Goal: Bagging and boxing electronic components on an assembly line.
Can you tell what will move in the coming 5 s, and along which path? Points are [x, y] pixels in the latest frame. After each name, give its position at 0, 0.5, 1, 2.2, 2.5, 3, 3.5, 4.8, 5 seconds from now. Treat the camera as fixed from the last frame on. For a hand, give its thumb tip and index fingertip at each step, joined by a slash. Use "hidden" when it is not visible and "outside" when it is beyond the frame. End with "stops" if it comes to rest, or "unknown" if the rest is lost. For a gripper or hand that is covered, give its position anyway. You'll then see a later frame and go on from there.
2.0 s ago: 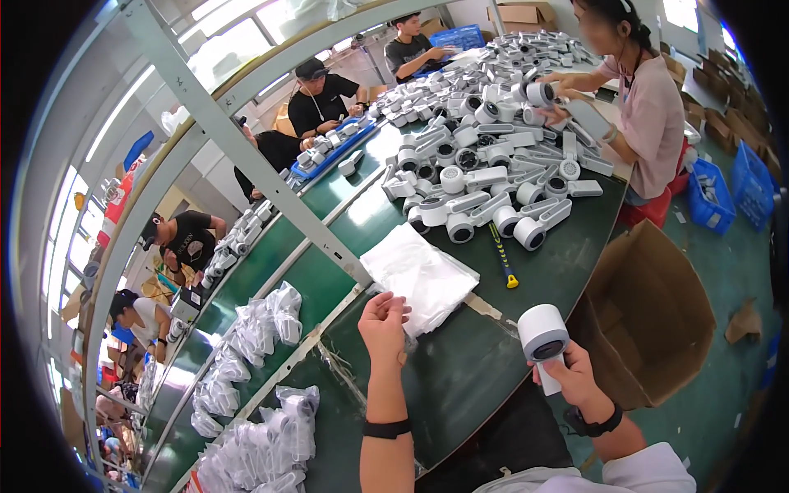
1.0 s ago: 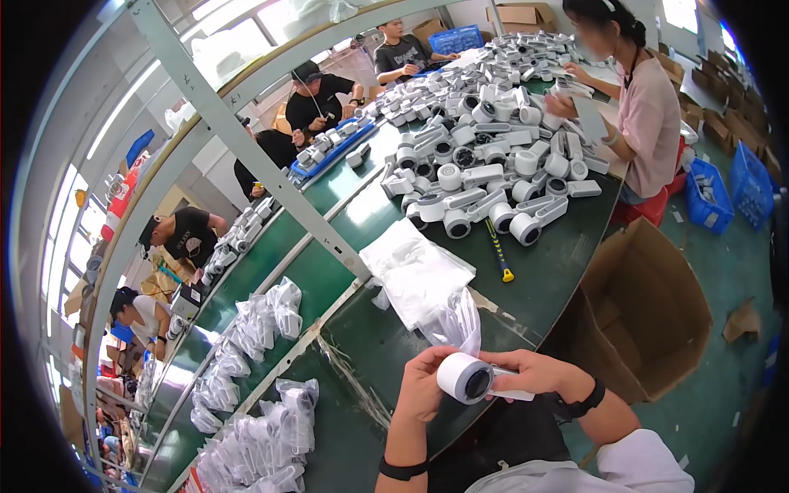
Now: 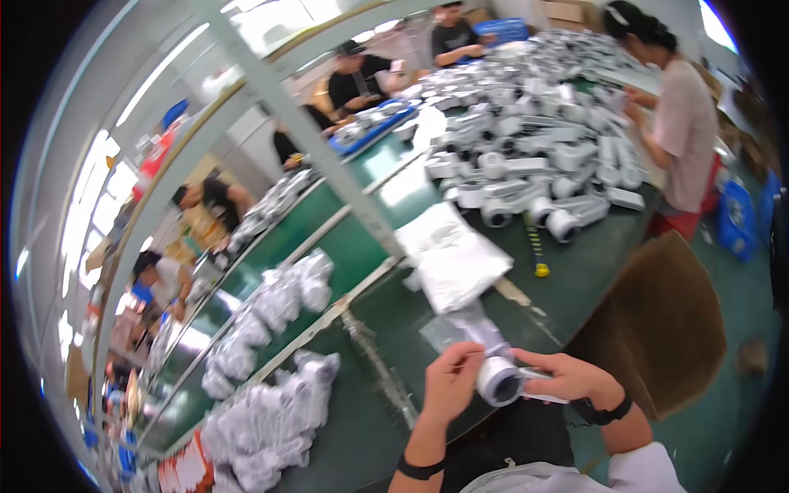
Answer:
white handheld fan: [508, 381] [512, 370] [489, 374] [469, 391] [461, 390] [448, 396] [439, 383] [454, 349] [437, 375]
clear plastic bag: [469, 333] [442, 338] [412, 328] [381, 383] [392, 384] [409, 368] [397, 341] [450, 349] [435, 373]
left hand: [480, 354]/[483, 347] [493, 377]/[497, 364] [475, 391]/[474, 375] [424, 376]/[420, 370] [395, 380]/[393, 376] [412, 385]/[411, 381] [430, 394]/[433, 389] [445, 401]/[430, 383] [435, 381]/[440, 366]
right hand: [529, 389]/[518, 350] [514, 377]/[504, 338] [488, 376]/[480, 353] [471, 414]/[478, 402] [471, 409]/[467, 372] [458, 412]/[457, 366] [450, 404]/[448, 363] [461, 364]/[463, 334] [449, 379]/[445, 363]

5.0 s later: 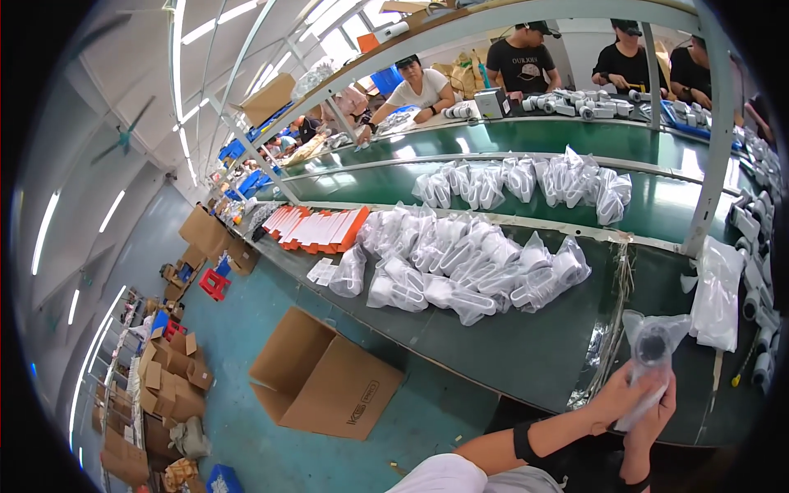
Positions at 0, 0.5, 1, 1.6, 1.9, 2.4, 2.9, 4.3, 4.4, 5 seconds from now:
white handheld fan: [648, 367] [605, 352] [607, 337] [610, 335] [614, 333] [596, 331] [522, 192] [543, 214] stops
clear plastic bag: [650, 364] [616, 345] [611, 327] [613, 329] [615, 328] [597, 326] [523, 190] [543, 214] stops
left hand: [651, 370]/[654, 363] [604, 355]/[614, 353] [608, 341]/[613, 324] [611, 343]/[614, 324] [606, 335]/[617, 321] [591, 328]/[592, 316] [524, 215]/[512, 205] [701, 343]/[706, 334] [701, 342]/[705, 333] [703, 334]/[711, 328]
right hand: [652, 379]/[658, 364] [642, 400]/[647, 386] [618, 401]/[634, 395] [625, 369]/[640, 363] [636, 378]/[635, 374] [627, 402]/[630, 401] [620, 403]/[622, 403] unknown

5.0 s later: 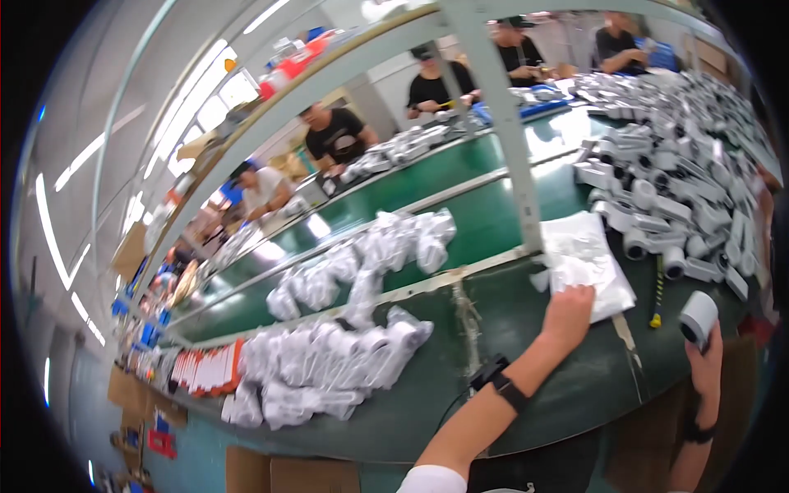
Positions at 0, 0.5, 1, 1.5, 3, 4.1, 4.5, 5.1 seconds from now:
white handheld fan: [699, 328] [632, 357] [621, 360] stops
clear plastic bag: [586, 265] [573, 267] [572, 269] [571, 269] [571, 271] [570, 275] [565, 300] [509, 363]
left hand: [577, 309]/[583, 298] [570, 309]/[574, 302] [570, 308]/[573, 303] [569, 308]/[573, 301] [564, 305]/[561, 304] [563, 317]/[563, 313] [557, 338]/[556, 334] [469, 390]/[471, 384]
right hand: [688, 341]/[695, 321] [616, 373]/[615, 364] [607, 373]/[609, 365] stops

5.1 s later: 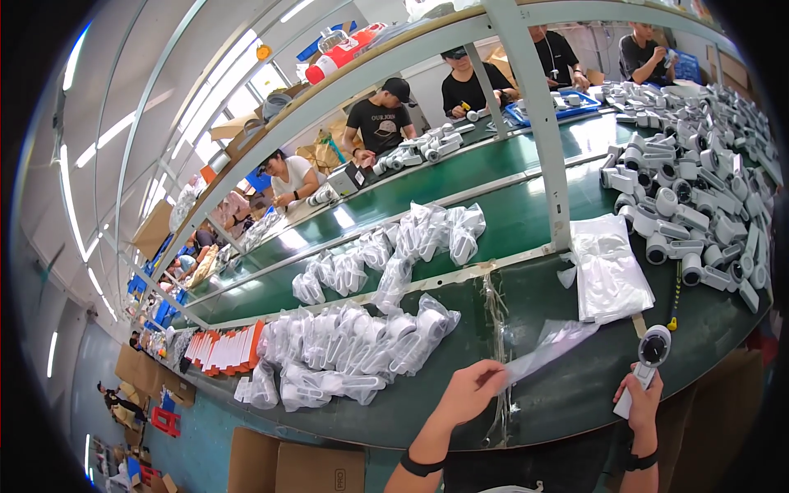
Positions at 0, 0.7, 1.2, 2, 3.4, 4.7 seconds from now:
white handheld fan: [648, 364] [632, 385] [583, 381] [545, 447] [575, 393] [545, 381]
clear plastic bag: [549, 349] [533, 380] [545, 386] [561, 392] [578, 364] [547, 377]
left hand: [503, 377]/[505, 371] [508, 402]/[512, 394] [523, 399]/[523, 393] [533, 384]/[532, 381] [550, 418]/[555, 410] [540, 434]/[542, 428]
right hand: [630, 375]/[634, 365] [597, 408]/[610, 387] [554, 403]/[564, 392] [553, 476]/[580, 409] [574, 401]/[568, 388] [548, 389]/[561, 374]

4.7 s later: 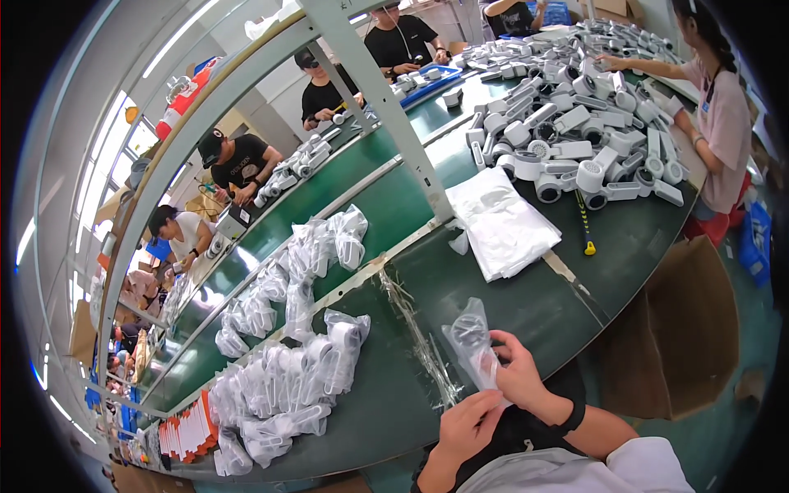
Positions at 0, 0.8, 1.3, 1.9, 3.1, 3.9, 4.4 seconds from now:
white handheld fan: [477, 351] [428, 394] [428, 388] [437, 354] [459, 334] [461, 345] [447, 370]
clear plastic bag: [475, 348] [428, 379] [423, 378] [435, 353] [457, 334] [459, 344] [444, 368]
left hand: [493, 404]/[491, 398] [414, 392]/[436, 379] [437, 391]/[434, 377] [344, 485]/[332, 476] outside outside outside
right hand: [482, 358]/[491, 339] [469, 376]/[469, 372] [462, 411]/[459, 365] [468, 385]/[464, 367] [483, 366]/[499, 364] [487, 371]/[486, 355] [478, 391]/[475, 373]

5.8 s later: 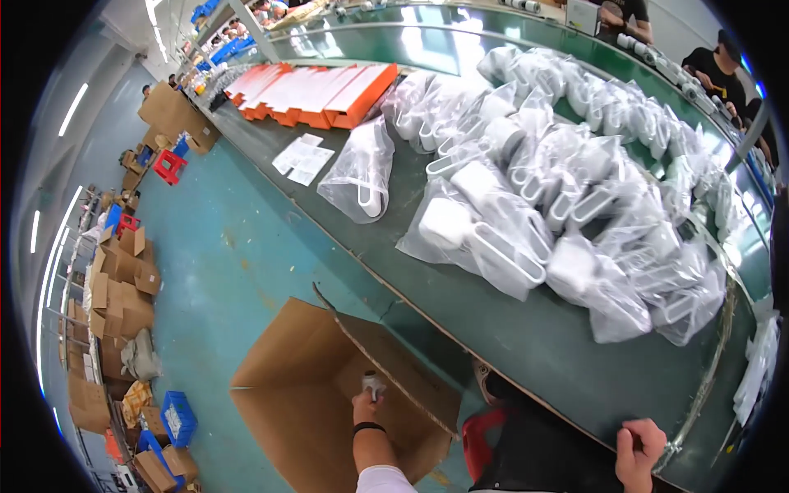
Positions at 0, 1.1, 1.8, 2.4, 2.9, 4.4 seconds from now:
pair of bagged white fans: [681, 290] [681, 290] [671, 283] [679, 291] [672, 293] [371, 396]
left hand: [366, 388]/[367, 389] [403, 344]/[400, 320] [639, 308]/[637, 257] [650, 329]/[659, 294] [645, 339]/[637, 318] [366, 399]/[368, 406]
right hand: [621, 426]/[624, 424] [605, 442]/[613, 435] [631, 444]/[632, 435] [630, 444]/[630, 437] [629, 444]/[630, 437] [646, 434]/[645, 436]

